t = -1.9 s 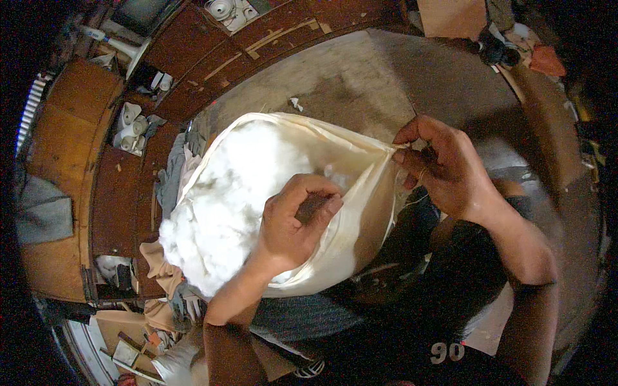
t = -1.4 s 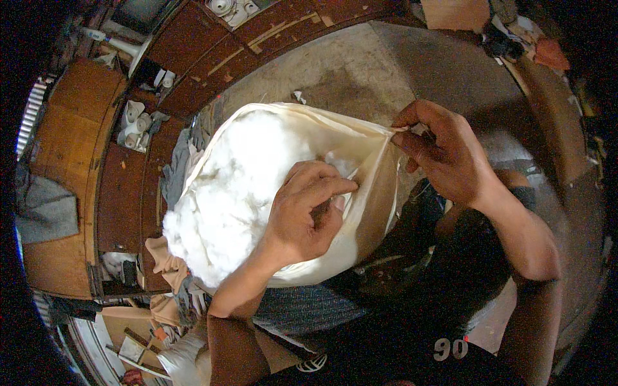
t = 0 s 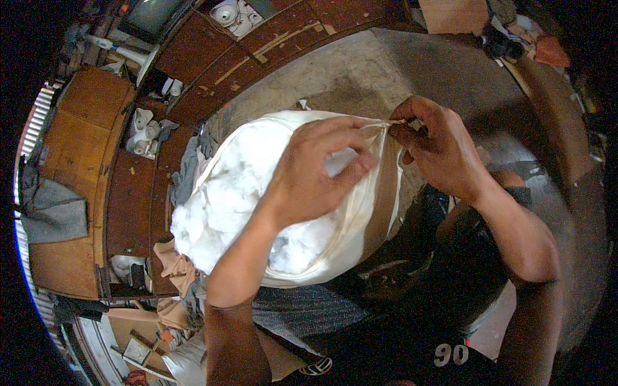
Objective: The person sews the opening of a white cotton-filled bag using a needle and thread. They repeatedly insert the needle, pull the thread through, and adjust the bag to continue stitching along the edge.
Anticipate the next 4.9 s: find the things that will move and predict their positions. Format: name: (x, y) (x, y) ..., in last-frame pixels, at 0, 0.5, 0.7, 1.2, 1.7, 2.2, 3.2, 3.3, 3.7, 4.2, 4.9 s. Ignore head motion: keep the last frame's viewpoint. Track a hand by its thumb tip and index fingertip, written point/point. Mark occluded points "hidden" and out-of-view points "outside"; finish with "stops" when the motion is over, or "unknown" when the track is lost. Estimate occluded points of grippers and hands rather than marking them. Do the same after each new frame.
left hand: (362, 164)/(357, 148) (360, 164)/(352, 153) (353, 153)/(349, 146) (328, 138)/(329, 128) (332, 149)/(343, 140) (371, 177)/(354, 152) (359, 167)/(352, 153) (360, 168)/(352, 157) (353, 159)/(348, 148) (331, 139)/(328, 120) (326, 134)/(323, 128)
right hand: (397, 130)/(399, 125) (398, 126)/(398, 119) (400, 124)/(400, 117) (403, 126)/(401, 119) (408, 125)/(403, 119) (403, 115)/(402, 110) (404, 118)/(403, 112) (404, 118)/(403, 111) (406, 116)/(405, 111) (406, 119)/(407, 115) (408, 119)/(408, 114)

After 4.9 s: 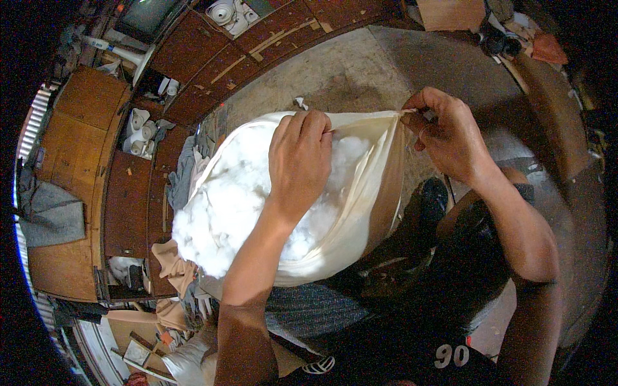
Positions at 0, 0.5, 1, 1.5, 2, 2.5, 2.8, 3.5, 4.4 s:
left hand: (327, 133)/(324, 127) (326, 147)/(339, 135) (365, 162)/(355, 147) (368, 165)/(362, 154) (362, 164)/(354, 157) (348, 141)/(343, 132) (345, 140)/(342, 134) (348, 138)/(344, 127) (332, 140)/(340, 128)
right hand: (408, 117)/(408, 113) (409, 114)/(410, 112) (409, 110)/(410, 108) (408, 111)/(410, 110) (406, 111)/(410, 109) (408, 109)/(410, 109) (408, 111)/(411, 109) (412, 116)/(412, 112) (415, 171)/(403, 160)

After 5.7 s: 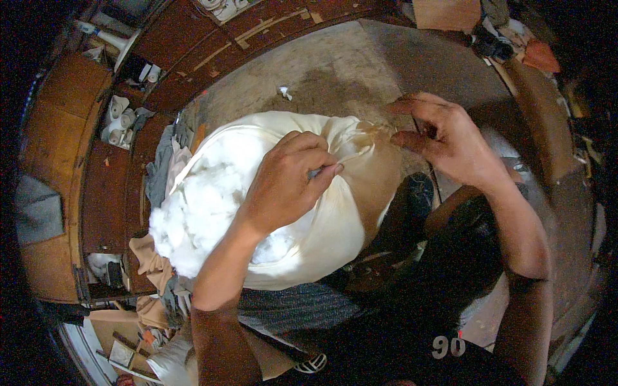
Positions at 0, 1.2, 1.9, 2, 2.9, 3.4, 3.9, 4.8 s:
sewing needle with thread: hidden (429, 132) (407, 138) (404, 140) (404, 151) (398, 158) (394, 167) (375, 205)
left hand: (336, 169)/(329, 166) (340, 169)/(339, 166) (329, 181)/(335, 171) (332, 181)/(337, 172) (338, 184)/(340, 179) (338, 183)/(341, 177) (338, 182)/(340, 176) (343, 177)/(346, 170)
right hand: (401, 134)/(397, 116) (415, 134)/(418, 131) (419, 125)/(407, 119) (411, 127)/(404, 121) (416, 135)/(407, 131) (411, 145)/(402, 144) (408, 155)/(398, 158) (388, 192)/(380, 197)

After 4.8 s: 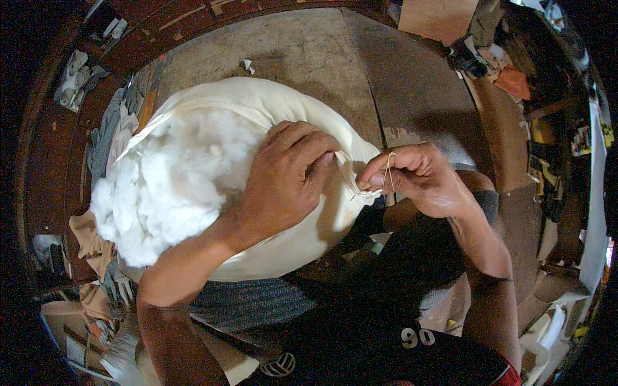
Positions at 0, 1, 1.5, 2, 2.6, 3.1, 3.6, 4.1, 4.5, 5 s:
sewing needle with thread: (358, 190) (387, 135) (536, 156) (600, 178) (527, 285) (494, 340) (493, 151) (368, 113) (391, 125) (389, 128)
left hand: (328, 157)/(331, 150) (319, 132)/(323, 125) (326, 129)/(327, 122) (327, 119)/(330, 113) (321, 109)/(321, 104) (322, 107)/(320, 102) (322, 129)/(323, 120) (316, 155)/(321, 147) stops
right hand: (375, 178)/(364, 182) (419, 149)/(405, 129) (406, 201)/(403, 189) unknown

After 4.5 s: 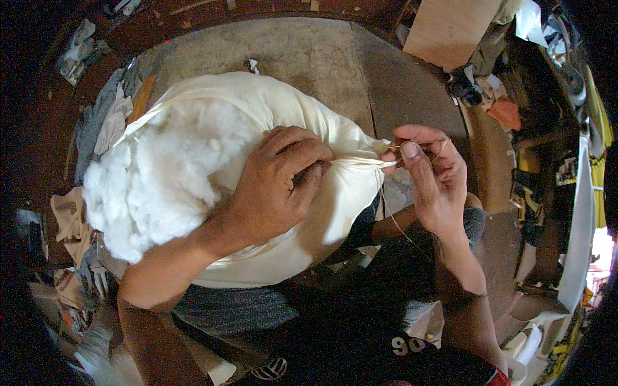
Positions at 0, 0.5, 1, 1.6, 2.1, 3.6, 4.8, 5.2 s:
white cotton-filled fabric bag: (235, 179) (235, 180) (235, 179) (235, 179) (233, 179) (219, 185) (227, 180) (227, 182)
sewing needle with thread: (392, 148) (389, 151) (384, 153) (379, 157) (369, 167) (346, 148) (467, 350) (486, 249)
left hand: (319, 165)/(322, 160) (318, 167)/(323, 161) (317, 165)/(324, 159) (318, 164)/(325, 156) (323, 162)/(325, 155) (322, 147)/(323, 139) (322, 136)/(318, 131) (323, 141)/(319, 136)
right hand: (404, 145)/(395, 134) (406, 149)/(395, 143) (402, 150)/(392, 148) (398, 152)/(387, 152) (387, 162)/(377, 162) (359, 178)/(351, 159) (479, 351)/(483, 352) (488, 250)/(491, 243)

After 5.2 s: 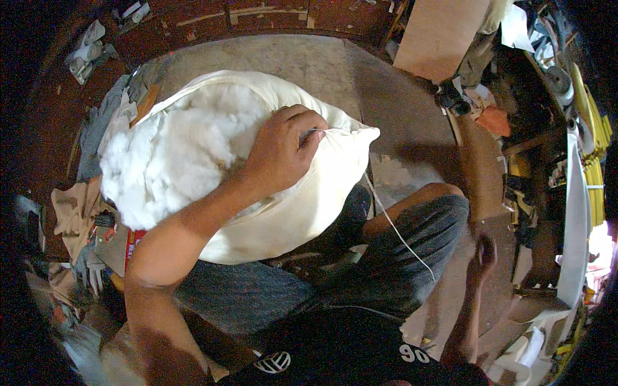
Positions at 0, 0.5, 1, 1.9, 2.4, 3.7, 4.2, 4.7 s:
sewing needle with thread: (478, 243) (393, 132) (395, 123) (375, 110) (366, 124) (365, 133) (360, 137) (358, 141)
left hand: (320, 133)/(317, 129) (317, 137)/(317, 133) (317, 135)/(316, 133) (317, 146)/(322, 139) (321, 149)/(325, 143) (317, 150)/(318, 144) stops
right hand: (480, 244)/(482, 237) (380, 150)/(377, 152) (401, 131)/(397, 123) (397, 119)/(378, 107) (380, 114)/(369, 110) (384, 123)/(378, 129) (380, 129)/(372, 133) (380, 132)/(371, 137)

